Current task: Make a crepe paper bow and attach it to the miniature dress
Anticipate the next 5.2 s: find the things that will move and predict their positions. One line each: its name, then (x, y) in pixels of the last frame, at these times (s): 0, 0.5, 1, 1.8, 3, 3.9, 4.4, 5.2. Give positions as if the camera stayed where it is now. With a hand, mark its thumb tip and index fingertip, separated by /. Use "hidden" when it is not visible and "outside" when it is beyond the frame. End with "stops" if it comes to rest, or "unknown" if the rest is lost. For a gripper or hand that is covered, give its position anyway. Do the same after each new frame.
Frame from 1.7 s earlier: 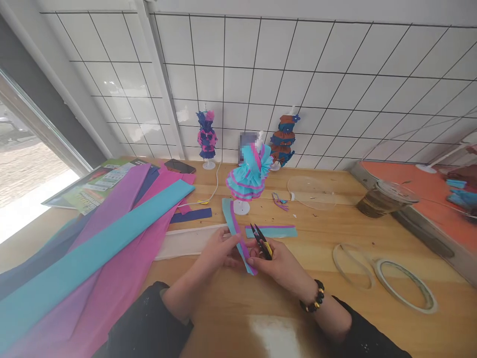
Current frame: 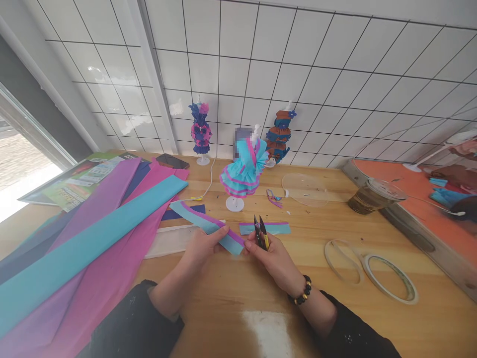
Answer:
black and yellow thread snips: (261, 234) (258, 236) (259, 237) (258, 239) (250, 252) (254, 247) (252, 253) (252, 259)
left hand: (229, 226)/(229, 229) (231, 227)/(232, 226) (235, 231)/(237, 230) (227, 222)/(230, 221) (226, 226)/(220, 205) (228, 239)/(223, 242) (231, 242)/(238, 239) (230, 246)/(229, 253)
right hand: (246, 240)/(248, 241) (248, 239)/(246, 261) (245, 242)/(247, 253) (245, 244)/(252, 257) (249, 240)/(242, 256) (255, 234)/(244, 250) (251, 237)/(240, 256) (249, 242)/(236, 260)

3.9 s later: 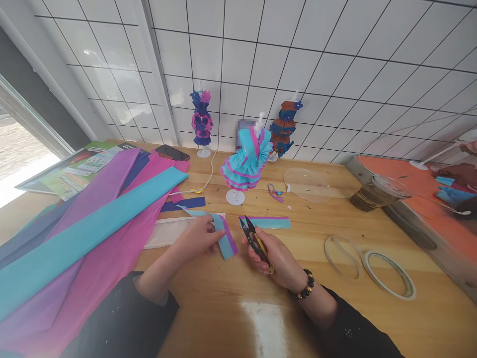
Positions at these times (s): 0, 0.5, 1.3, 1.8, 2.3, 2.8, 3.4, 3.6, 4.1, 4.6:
long blue crepe paper strip with purple edge: (216, 222) (206, 214) (208, 216) stops
black and yellow thread snips: (253, 241) (252, 246) (251, 252) (265, 229) (266, 231) (271, 226) (284, 193) (277, 194) (281, 189) (281, 184)
left hand: (227, 232)/(222, 235) (231, 235)/(238, 232) (230, 239)/(228, 246) (234, 225)/(235, 234) (243, 237)/(245, 247) (235, 227)/(235, 238) (226, 223)/(213, 241) stops
right hand: (255, 227)/(244, 243) (252, 230)/(239, 249) (249, 236)/(235, 253) (247, 236)/(252, 234) (251, 237)/(251, 235) (252, 231)/(255, 231) (279, 196)/(280, 195) (277, 200)/(277, 196) (277, 193)/(280, 193) (276, 196)/(281, 193)

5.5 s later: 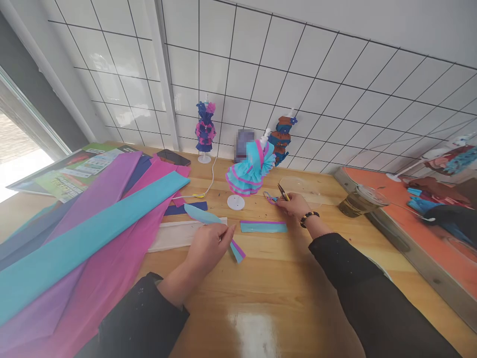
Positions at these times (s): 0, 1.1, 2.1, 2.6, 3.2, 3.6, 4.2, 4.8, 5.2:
long blue crepe paper strip with purple edge: (212, 219) (212, 219) (227, 223) (224, 227) (218, 227) (213, 219) (201, 216) (205, 217) (205, 217)
black and yellow thread snips: (284, 194) (288, 204) (267, 227) (260, 239) (261, 235) (262, 235) (257, 239) (256, 250) (256, 254)
left hand: (233, 228)/(219, 242) (238, 234)/(237, 242) (235, 225)/(232, 235) (230, 220)/(232, 221) (233, 223)/(233, 223) (232, 219)/(230, 221) (229, 218)/(223, 211) (229, 221)/(223, 211) (231, 223)/(224, 212)
right hand: (276, 203)/(280, 203) (278, 214)/(279, 214) (255, 234)/(252, 232) (248, 249)/(246, 244) (249, 246)/(249, 238) (251, 244)/(251, 238) (263, 234)/(253, 249) (258, 239)/(251, 257) (255, 240)/(250, 259)

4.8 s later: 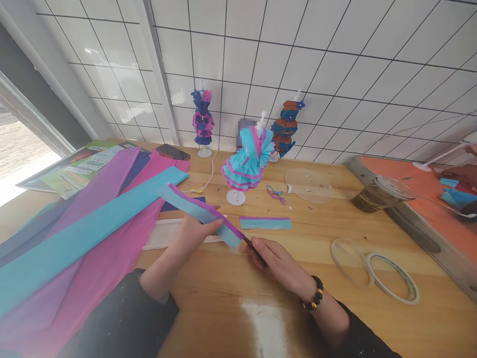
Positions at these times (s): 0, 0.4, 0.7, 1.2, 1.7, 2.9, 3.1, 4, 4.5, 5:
long blue crepe paper strip with purple edge: (203, 213) (203, 213) (203, 214) (205, 215) (205, 214) (207, 215) (207, 215) (205, 215) (209, 218) (212, 222)
left hand: (224, 219)/(219, 207) (225, 220)/(221, 208) (227, 221)/(222, 209) (227, 222)/(223, 211) (228, 221)/(223, 211) (228, 221)/(224, 211) (227, 221)/(224, 211) (227, 221)/(223, 210) (233, 228)/(228, 214) (235, 230)/(231, 217)
right hand: (255, 238)/(248, 257) (252, 239)/(246, 259) (252, 239)/(245, 258) (253, 238)/(248, 258) (252, 239)/(248, 259) (251, 239)/(247, 258) (251, 239)/(248, 258) (253, 238)/(250, 258) (252, 239)/(256, 260) (252, 239)/(257, 261)

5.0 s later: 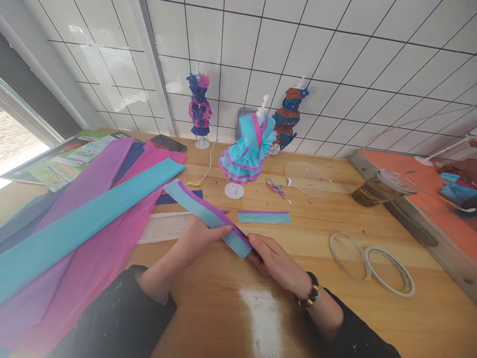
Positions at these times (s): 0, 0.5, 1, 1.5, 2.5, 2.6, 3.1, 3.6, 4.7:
long blue crepe paper strip with purple edge: (209, 216) (209, 216) (209, 216) (209, 216) (210, 216) (211, 216) (209, 214) (212, 218) (216, 224)
right hand: (250, 233)/(255, 256) (250, 234)/(252, 255) (249, 235)/(251, 254) (249, 235)/(251, 254) (249, 236)/(254, 254) (249, 235)/(254, 253) (250, 235)/(254, 255) (251, 233)/(255, 257) (247, 235)/(234, 231)

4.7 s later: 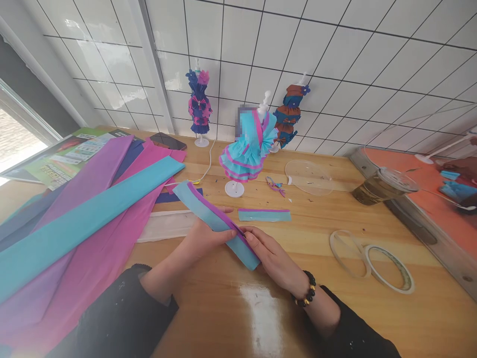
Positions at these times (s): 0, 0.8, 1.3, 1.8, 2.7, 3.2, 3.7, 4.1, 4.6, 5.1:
long blue crepe paper strip with purple edge: (217, 223) (217, 224) (221, 223) (220, 223) (220, 222) (221, 222) (221, 222) (220, 219) (217, 218) (232, 233)
black and yellow thread snips: (242, 236) (241, 234) (240, 232) (240, 232) (241, 231) (241, 232) (241, 232) (243, 231) (268, 214) (259, 228)
left hand: (238, 231)/(232, 210) (238, 231)/(232, 210) (233, 222)/(232, 211) (232, 222)/(229, 210) (232, 222)/(230, 210) (233, 222)/(230, 210) (233, 222)/(230, 210) (229, 219)/(228, 206) (226, 215)/(225, 200) (241, 236)/(241, 217)
right hand: (248, 233)/(235, 229) (246, 233)/(232, 234) (247, 233)/(233, 234) (248, 234)/(234, 235) (248, 233)/(241, 246) (248, 233)/(244, 250) (249, 233)/(245, 250) (250, 232)/(244, 248) (267, 218)/(260, 216) (246, 240)/(252, 210)

